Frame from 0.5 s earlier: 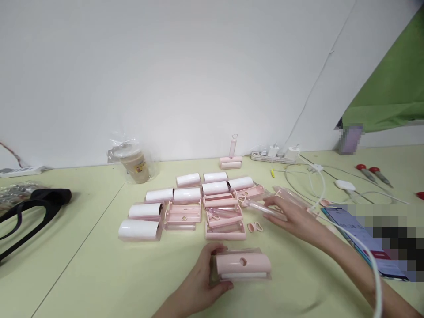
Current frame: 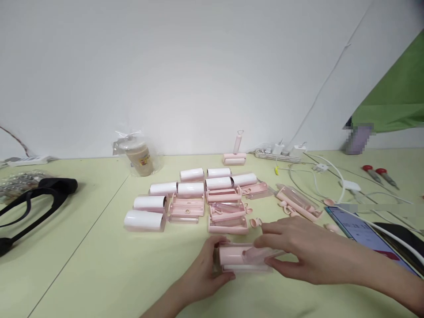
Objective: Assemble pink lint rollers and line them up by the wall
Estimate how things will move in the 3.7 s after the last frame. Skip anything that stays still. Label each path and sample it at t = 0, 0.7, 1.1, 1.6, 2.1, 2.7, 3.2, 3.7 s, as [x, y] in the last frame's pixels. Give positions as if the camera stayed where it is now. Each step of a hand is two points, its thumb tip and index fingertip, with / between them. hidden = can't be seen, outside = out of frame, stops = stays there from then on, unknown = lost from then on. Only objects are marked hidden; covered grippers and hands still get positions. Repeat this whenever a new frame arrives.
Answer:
pink lint roller head: [244, 257] [241, 258] [245, 259] [265, 258] [272, 265] [262, 265] [251, 257] [256, 255]
clear pink handle tube: [260, 254] [249, 252] [252, 248] [259, 247] [271, 253] [260, 251] hidden hidden
pink heart loop cap: [256, 223] [256, 223] [256, 223] [263, 217] [274, 236] [267, 234] [273, 240] [272, 253]
left hand: [230, 278]/[227, 242] [231, 279]/[227, 242] [229, 276]/[225, 241] [278, 283]/[261, 219] [252, 238]/[269, 255] [238, 223]/[262, 252] [263, 252]/[258, 246] [277, 290]/[257, 255]
right hand: [275, 256]/[258, 257] [255, 250]/[263, 262] [261, 241]/[246, 217] [259, 221]/[261, 220] [283, 251]/[268, 243] [261, 241]/[264, 245] [262, 248]/[269, 257] [255, 261]/[253, 247]

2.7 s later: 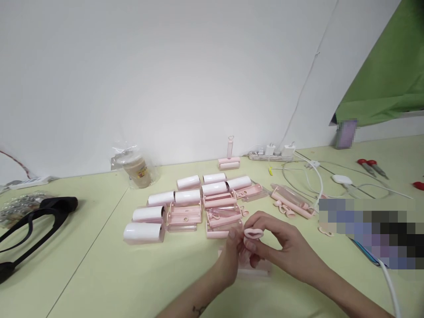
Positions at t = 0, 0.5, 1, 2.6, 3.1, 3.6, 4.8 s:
pink lint roller head: [252, 264] [240, 258] [245, 255] [211, 167] stops
clear pink handle tube: [248, 251] hidden hidden [209, 155] stops
pink heart loop cap: [253, 234] [258, 239] [258, 252] [207, 143] stops
pink roller frame: [217, 233] [217, 233] [217, 233] hidden [232, 230] [248, 238] [267, 223]
clear pink handle tube: hidden hidden hidden hidden hidden [245, 227] [256, 216]
left hand: [229, 226]/[255, 253] [255, 252]/[254, 248] [268, 288]/[253, 256] [209, 166]/[208, 163] [220, 229]/[217, 221] [228, 246]/[236, 243] unknown
right hand: [249, 241]/[253, 245] [251, 248]/[258, 257] [248, 262]/[245, 248] unknown

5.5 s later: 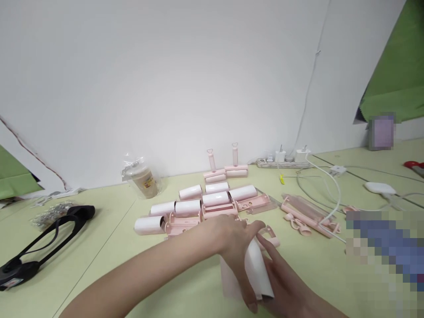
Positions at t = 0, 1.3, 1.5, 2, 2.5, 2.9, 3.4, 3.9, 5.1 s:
pink roller frame: [272, 238] [272, 238] [272, 238] [272, 238] [272, 238] [272, 238] [272, 238] [272, 238] [255, 242]
white adhesive roll: [257, 269] [276, 260] [276, 261] [270, 267] [264, 275] [234, 228] [229, 229] [226, 229] [200, 235]
clear roller cover: [232, 278] [224, 274] [229, 273] stops
pink round end cap: hidden [253, 255] [254, 255] [248, 246] [250, 253] [213, 224] hidden hidden hidden
pink round end cap: hidden hidden hidden hidden hidden [267, 219] [252, 232] [244, 241] [205, 256]
left hand: [256, 307]/[266, 224] [230, 281]/[219, 246] [257, 273]/[259, 240] [244, 242]/[252, 236] [251, 261]/[255, 243] [212, 218]/[220, 214] [212, 222]/[223, 219] [210, 217]/[218, 213] [196, 215]/[204, 219]
right hand: [253, 236]/[234, 245] [265, 237]/[253, 239] [266, 235]/[258, 242] unknown

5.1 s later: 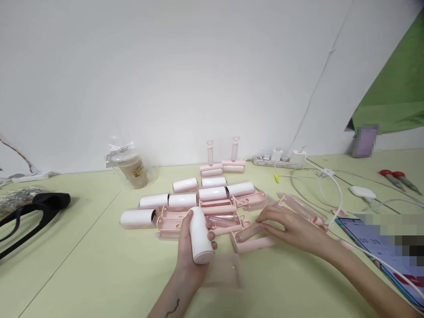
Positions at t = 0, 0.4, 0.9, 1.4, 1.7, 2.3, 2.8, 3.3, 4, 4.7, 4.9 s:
pink roller frame: [254, 241] [250, 243] [253, 258] [253, 263] [247, 272] outside [242, 266] [238, 242] [231, 280] [239, 277] [245, 257]
white adhesive roll: [201, 235] [201, 234] [211, 243] [236, 264] [227, 270] outside [225, 282] [228, 257] [231, 297] [240, 292] [245, 271]
clear roller cover: [222, 271] [222, 271] [222, 271] [222, 271] [222, 271] [222, 271] [218, 271] [214, 270] [228, 300] [241, 295] [246, 273]
clear pink handle tube: [249, 232] [249, 232] [249, 232] [249, 232] [249, 232] [249, 232] [249, 232] [249, 232] [249, 232] [265, 241] [263, 238]
left hand: [195, 211]/[203, 217] [197, 211]/[203, 215] [203, 216]/[212, 224] [234, 237]/[213, 224] [260, 274]/[229, 226] outside/[252, 311] [239, 302]/[236, 249] [208, 309]/[202, 236] outside/[214, 256] [227, 302]/[227, 264] [234, 282]/[227, 240]
right hand: [261, 226]/[256, 229] [261, 245]/[249, 242] [250, 228]/[235, 232] [255, 237]/[238, 231] [250, 251]/[240, 233] outside [254, 317]/[237, 261] [249, 266]/[239, 233] [255, 295]/[232, 285] [261, 244]/[259, 239] [265, 242]/[260, 236]

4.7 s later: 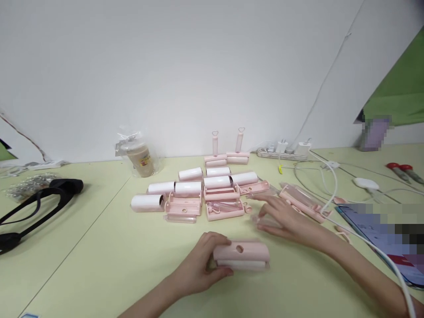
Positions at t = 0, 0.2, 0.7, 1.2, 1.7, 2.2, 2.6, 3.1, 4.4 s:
pink roller frame: [241, 252] [247, 236] [245, 235] [242, 240] [244, 241] [244, 239] [251, 244] stops
white adhesive roll: [241, 264] [246, 247] [247, 246] [247, 248] [244, 251] [252, 251] [249, 253] stops
clear roller cover: [241, 269] [246, 252] [246, 250] [246, 250] [244, 254] [254, 256] hidden hidden hidden
clear pink handle tube: [266, 223] [264, 218] [249, 229] [249, 227] [248, 226] [248, 225] [246, 217] [245, 222] hidden
pink heart loop cap: [247, 208] [247, 208] [248, 206] [249, 204] [250, 202] [258, 195] [249, 200] [247, 205] [252, 208]
left hand: [229, 271]/[230, 241] [235, 257]/[230, 222] [238, 256]/[233, 222] [239, 259]/[233, 225] [231, 261]/[227, 223] [239, 237]/[224, 199] [263, 214]/[255, 207] [266, 216]/[252, 225] [273, 231]/[252, 232]
right hand: [262, 225]/[260, 221] [266, 221]/[261, 217] [258, 224]/[270, 232] [246, 231]/[245, 238] [248, 201]/[248, 201] [256, 192]/[256, 200] [260, 208]/[253, 203] [251, 208]/[248, 209] [246, 208]/[244, 227]

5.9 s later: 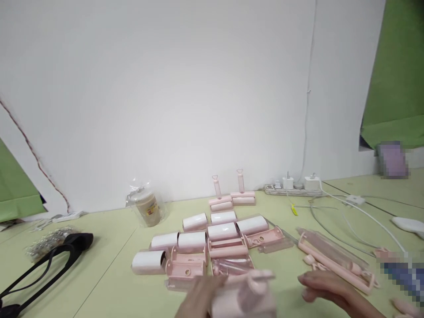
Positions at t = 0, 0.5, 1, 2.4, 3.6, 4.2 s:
pink roller frame: [232, 268] [232, 268] [232, 268] [258, 308] [253, 272] [253, 272]
white adhesive roll: [252, 225] [252, 225] [252, 225] [252, 225] outside [312, 300]

